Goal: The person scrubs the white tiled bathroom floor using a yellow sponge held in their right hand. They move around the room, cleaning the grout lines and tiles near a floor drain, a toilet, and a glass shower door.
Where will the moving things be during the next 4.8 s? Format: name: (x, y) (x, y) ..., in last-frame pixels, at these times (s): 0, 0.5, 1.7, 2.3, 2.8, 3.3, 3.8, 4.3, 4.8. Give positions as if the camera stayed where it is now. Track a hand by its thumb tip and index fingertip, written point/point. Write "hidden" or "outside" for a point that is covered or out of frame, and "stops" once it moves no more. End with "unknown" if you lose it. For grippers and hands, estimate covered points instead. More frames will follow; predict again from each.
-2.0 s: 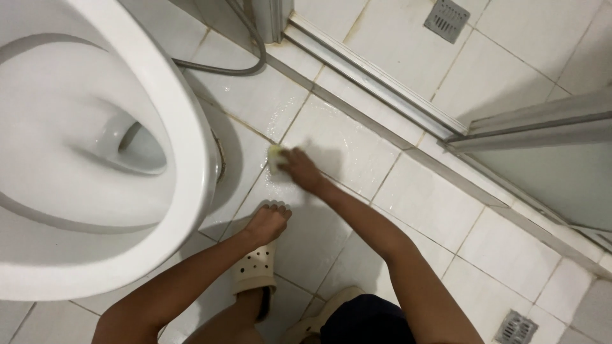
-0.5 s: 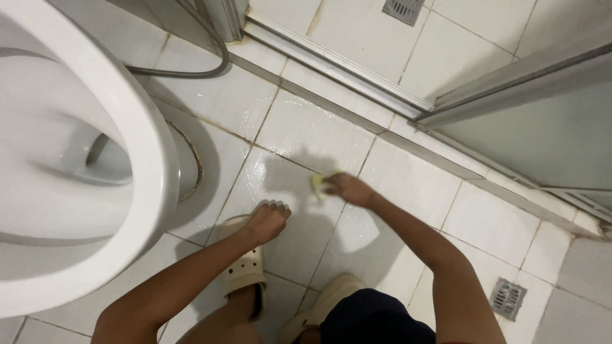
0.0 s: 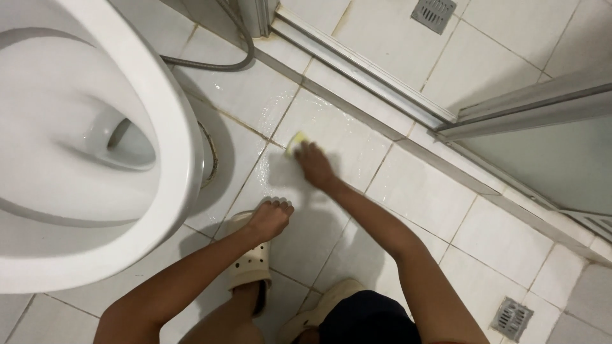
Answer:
yellow sponge: (297, 146) (323, 177) (324, 203) (323, 150) (343, 213) (347, 142) (288, 202) (356, 168) (314, 199)
right hand: (302, 161)/(296, 151) (328, 185)/(323, 182) (331, 210)/(326, 208) (320, 165)/(320, 154) (347, 216)/(345, 211) (347, 153)/(343, 145) (293, 213)/(289, 211) (357, 178)/(354, 173) (318, 209)/(312, 204)

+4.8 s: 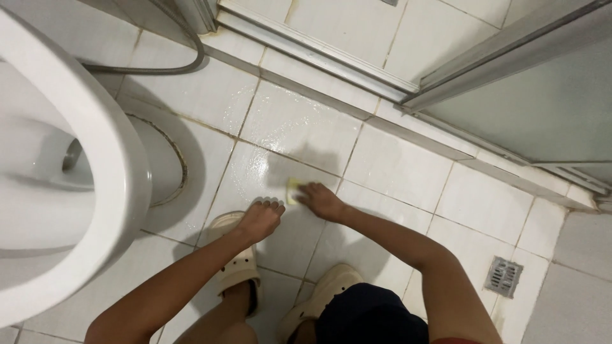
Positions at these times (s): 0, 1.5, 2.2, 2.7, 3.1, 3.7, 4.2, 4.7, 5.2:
yellow sponge: (297, 191) (331, 133) (305, 197) (294, 128) (254, 180) (302, 158) (248, 148) (323, 205) (321, 134)
left hand: (275, 215)/(277, 212) (274, 219)/(277, 214) (276, 218)/(279, 214) (265, 220)/(267, 216) (266, 220)/(268, 216) (267, 220)/(270, 214) (263, 221)/(265, 217) (274, 219)/(275, 216) (273, 219)/(274, 216)
right hand: (303, 201)/(297, 197) (332, 144)/(330, 139) (312, 203)/(306, 205) (302, 142)/(287, 137) (267, 191)/(250, 190) (308, 169)/(292, 164) (259, 158)/(241, 153) (332, 213)/(318, 211) (326, 148)/(312, 137)

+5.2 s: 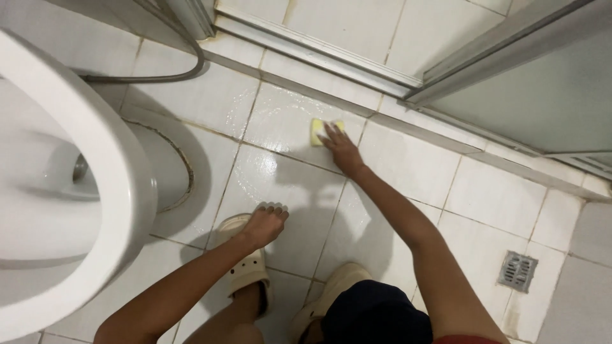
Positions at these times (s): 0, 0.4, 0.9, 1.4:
yellow sponge: (326, 133) (289, 182) (309, 149) (250, 134)
right hand: (331, 147)/(317, 137) (303, 190)/(284, 188) (318, 157)/(303, 155) (261, 147)/(247, 142)

